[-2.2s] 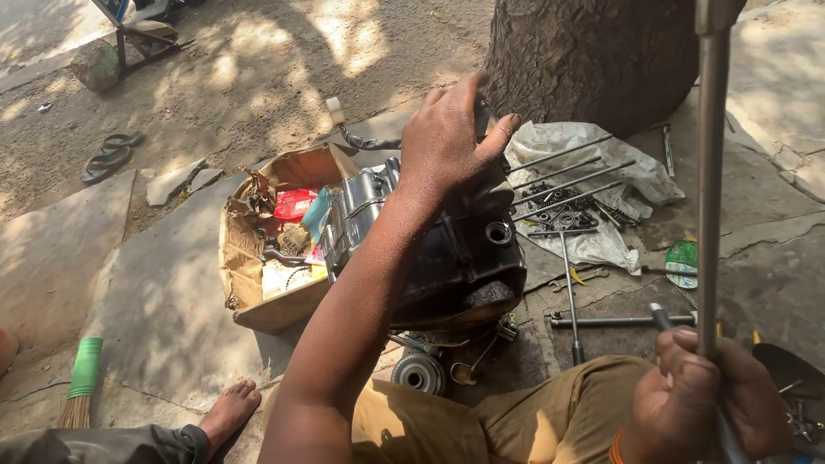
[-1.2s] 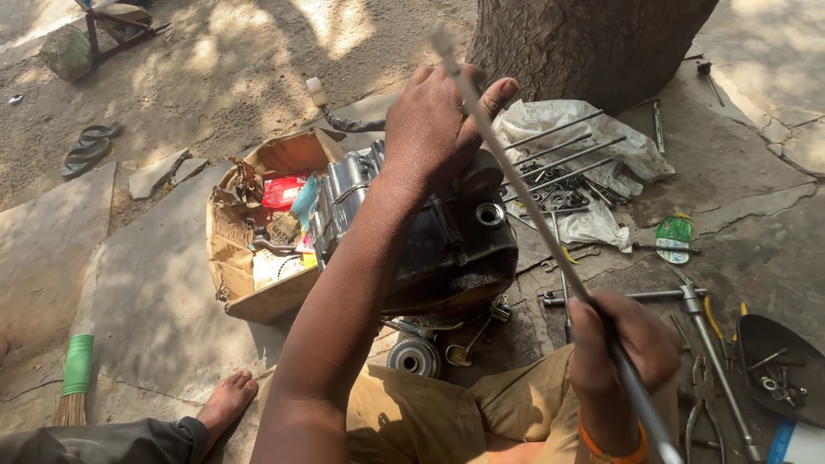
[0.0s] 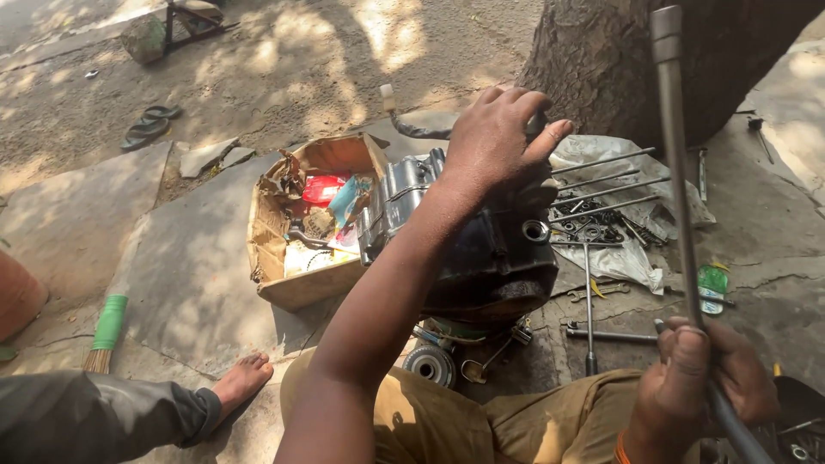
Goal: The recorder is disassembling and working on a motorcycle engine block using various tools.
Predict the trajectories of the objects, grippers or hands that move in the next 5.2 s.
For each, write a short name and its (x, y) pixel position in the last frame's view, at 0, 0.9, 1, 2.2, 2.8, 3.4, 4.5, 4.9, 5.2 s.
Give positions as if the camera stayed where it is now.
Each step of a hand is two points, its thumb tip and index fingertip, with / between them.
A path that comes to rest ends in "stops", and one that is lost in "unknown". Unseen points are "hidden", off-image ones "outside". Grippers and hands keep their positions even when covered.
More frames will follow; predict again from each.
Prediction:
T-handle socket wrench with black grip: (686, 245) (659, 334) (630, 320) (613, 304) (622, 299) (624, 306) (619, 322) (650, 307) (683, 291)
left hand: (569, 129)/(539, 105) (557, 108)/(531, 87) (553, 111)/(526, 91) (563, 106)/(536, 109) (563, 106)/(536, 113) (572, 100)/(540, 105) (577, 124)/(552, 122) (591, 114)/(558, 112) (588, 150)/(604, 119)
right hand: (689, 326)/(680, 323) (690, 391)/(694, 388) (664, 385)/(674, 381) (630, 357)/(651, 349) (639, 356)/(664, 358) (643, 365)/(665, 358) (641, 380)/(660, 392) unknown

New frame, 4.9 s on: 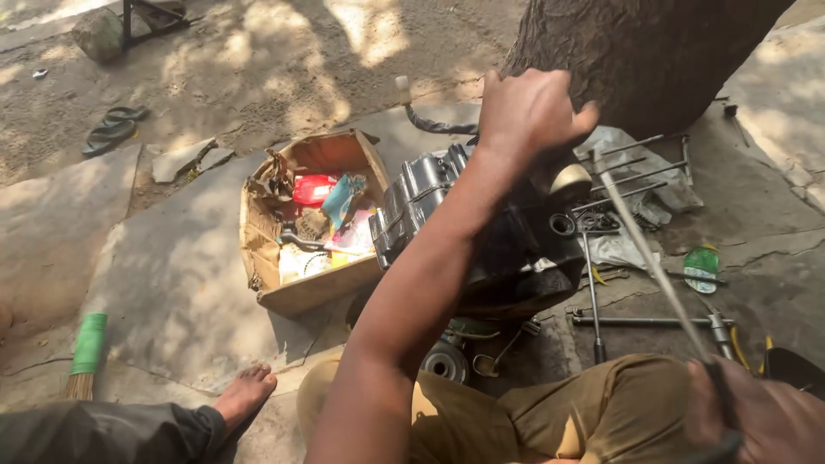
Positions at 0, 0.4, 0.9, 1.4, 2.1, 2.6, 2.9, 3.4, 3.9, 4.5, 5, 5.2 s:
T-handle socket wrench with black grip: (642, 292) (669, 275) (703, 254) (706, 250) (664, 266) (686, 258) (710, 250) (695, 261) (702, 253) (697, 237) (669, 249) (661, 244)
left hand: (588, 109)/(554, 108) (589, 144)/(604, 114) (577, 151)/(602, 133) (591, 155)/(595, 138) (593, 145)/(591, 143) (585, 136)/(579, 135) (591, 143)/(592, 126) (592, 142)/(596, 119) (587, 145)/(598, 116) (591, 123)/(578, 133) (576, 91)/(532, 97) (568, 87)/(529, 111)

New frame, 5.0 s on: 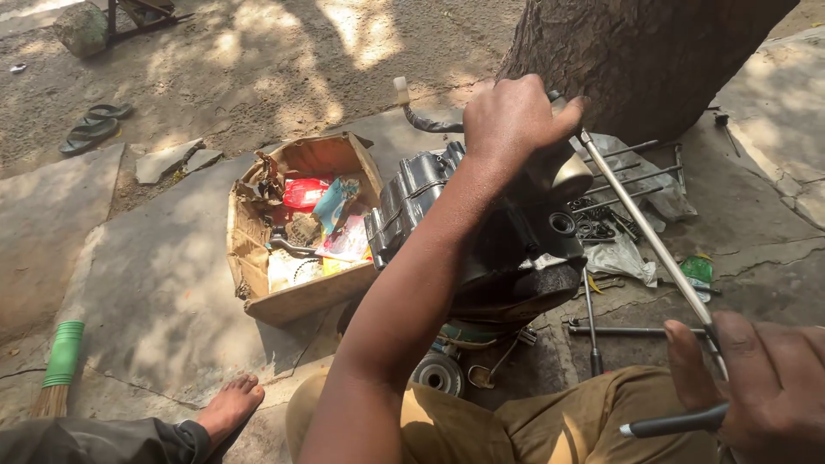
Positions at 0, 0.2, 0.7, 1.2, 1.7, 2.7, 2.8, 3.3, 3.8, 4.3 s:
T-handle socket wrench with black grip: (668, 262) (656, 255) (656, 263) (661, 266) (649, 263) (673, 284) (664, 278) (802, 326) (567, 301) (561, 294)
left hand: (577, 101)/(532, 105) (569, 96)/(528, 118) (567, 97)/(546, 121) (560, 96)/(534, 110) (565, 100)/(538, 107) (597, 115)/(545, 124) (594, 110)/(543, 122) (475, 54)/(479, 85) (438, 45)/(452, 88) (448, 93)/(443, 127)
right hand: (678, 338)/(715, 326) (701, 350)/(723, 362) (684, 343)/(707, 369) (681, 346)/(721, 334) (678, 340)/(704, 333) (702, 365)/(720, 394) (695, 367)/(716, 395) (754, 423)/(783, 426) (607, 369)/(622, 355) (591, 344)/(603, 323)

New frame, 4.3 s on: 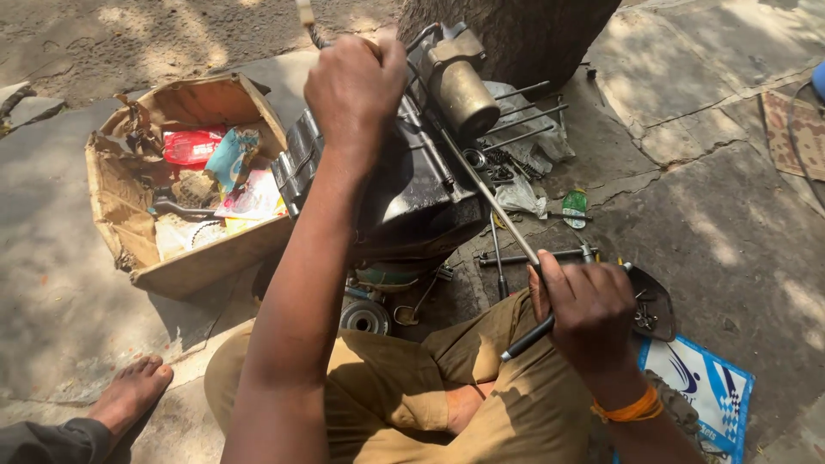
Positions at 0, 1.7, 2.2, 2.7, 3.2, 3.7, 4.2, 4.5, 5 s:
T-handle socket wrench with black grip: (509, 226) (636, 378) (636, 345) (636, 345) (636, 345) (636, 345) (636, 345) hidden hidden
grey-brown cloth rag: (670, 407) hidden hidden (673, 404) (716, 463) (491, 332) (526, 328) (557, 165) (408, 153)
left hand: (383, 40)/(377, 79) (374, 320)/(359, 275) (446, 437)/(444, 428) (454, 435)/(449, 423) (467, 430)/(460, 406) (535, 405)/(521, 337) outside/(505, 326) (401, 292)/(375, 238) (362, 141)/(323, 123)
right hand: (533, 269)/(542, 248) (647, 367)/(645, 379) unknown

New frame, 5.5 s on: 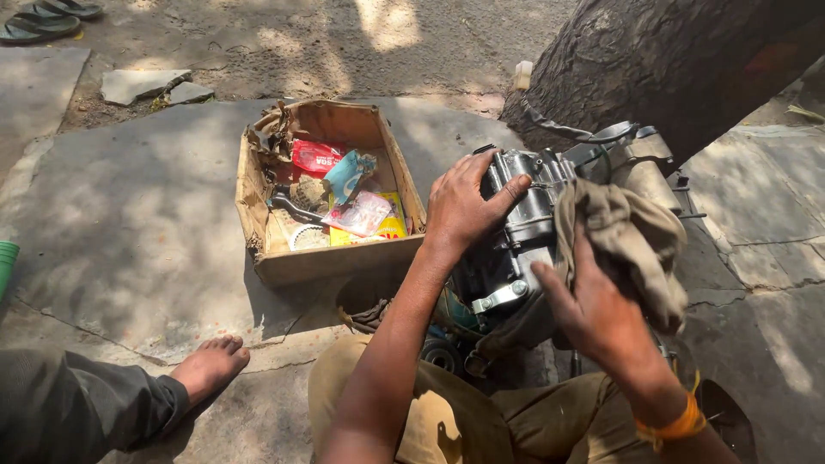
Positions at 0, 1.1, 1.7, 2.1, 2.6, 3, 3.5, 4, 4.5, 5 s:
grey-brown cloth rag: (612, 251) (571, 230) (578, 230) (615, 268) (580, 249) (724, 240) (555, 233) (570, 264) (566, 239) (554, 255)
left hand: (524, 184)/(490, 154) (518, 189)/(493, 168) (523, 177)/(497, 158) (526, 185)/(503, 155) (521, 186)/(505, 153) (455, 132)/(452, 83) (504, 184)/(485, 160) (505, 180)/(486, 160) (502, 176)/(494, 160) (506, 195)/(491, 168)
right hand: (537, 251)/(570, 212) (529, 177)/(526, 155) (529, 156)/(535, 157) (556, 244)/(570, 230) (540, 189)/(554, 192) (691, 273)/(702, 246) (537, 157)/(539, 156) (559, 197)/(575, 177) (552, 251)/(560, 200) (541, 195)/(562, 136)

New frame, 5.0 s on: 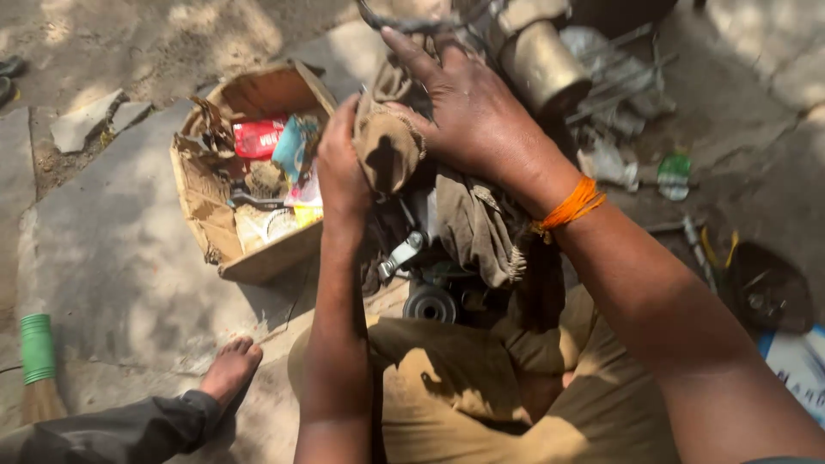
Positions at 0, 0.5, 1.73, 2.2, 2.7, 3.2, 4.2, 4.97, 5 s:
grey-brown cloth rag: (438, 180) (339, 163) (462, 178) (605, 185) (484, 176) (586, 176) (475, 336) (484, 348) (484, 348)
left hand: (378, 128)/(359, 100) (364, 162)/(354, 143) (345, 82)/(348, 75) (335, 74)/(337, 62) (348, 65)/(343, 54) (272, 107)/(320, 72) (457, 296)/(466, 283) (395, 283)/(397, 260) (384, 276)/(386, 253)
right hand: (393, 121)/(393, 37) (616, 205)/(609, 213) (550, 276)/(548, 241) (619, 160)/(622, 149) (400, 108)/(443, 21) (549, 240)/(538, 197) (533, 304)/(517, 292) (533, 259)/(510, 257) (532, 257)/(511, 253)

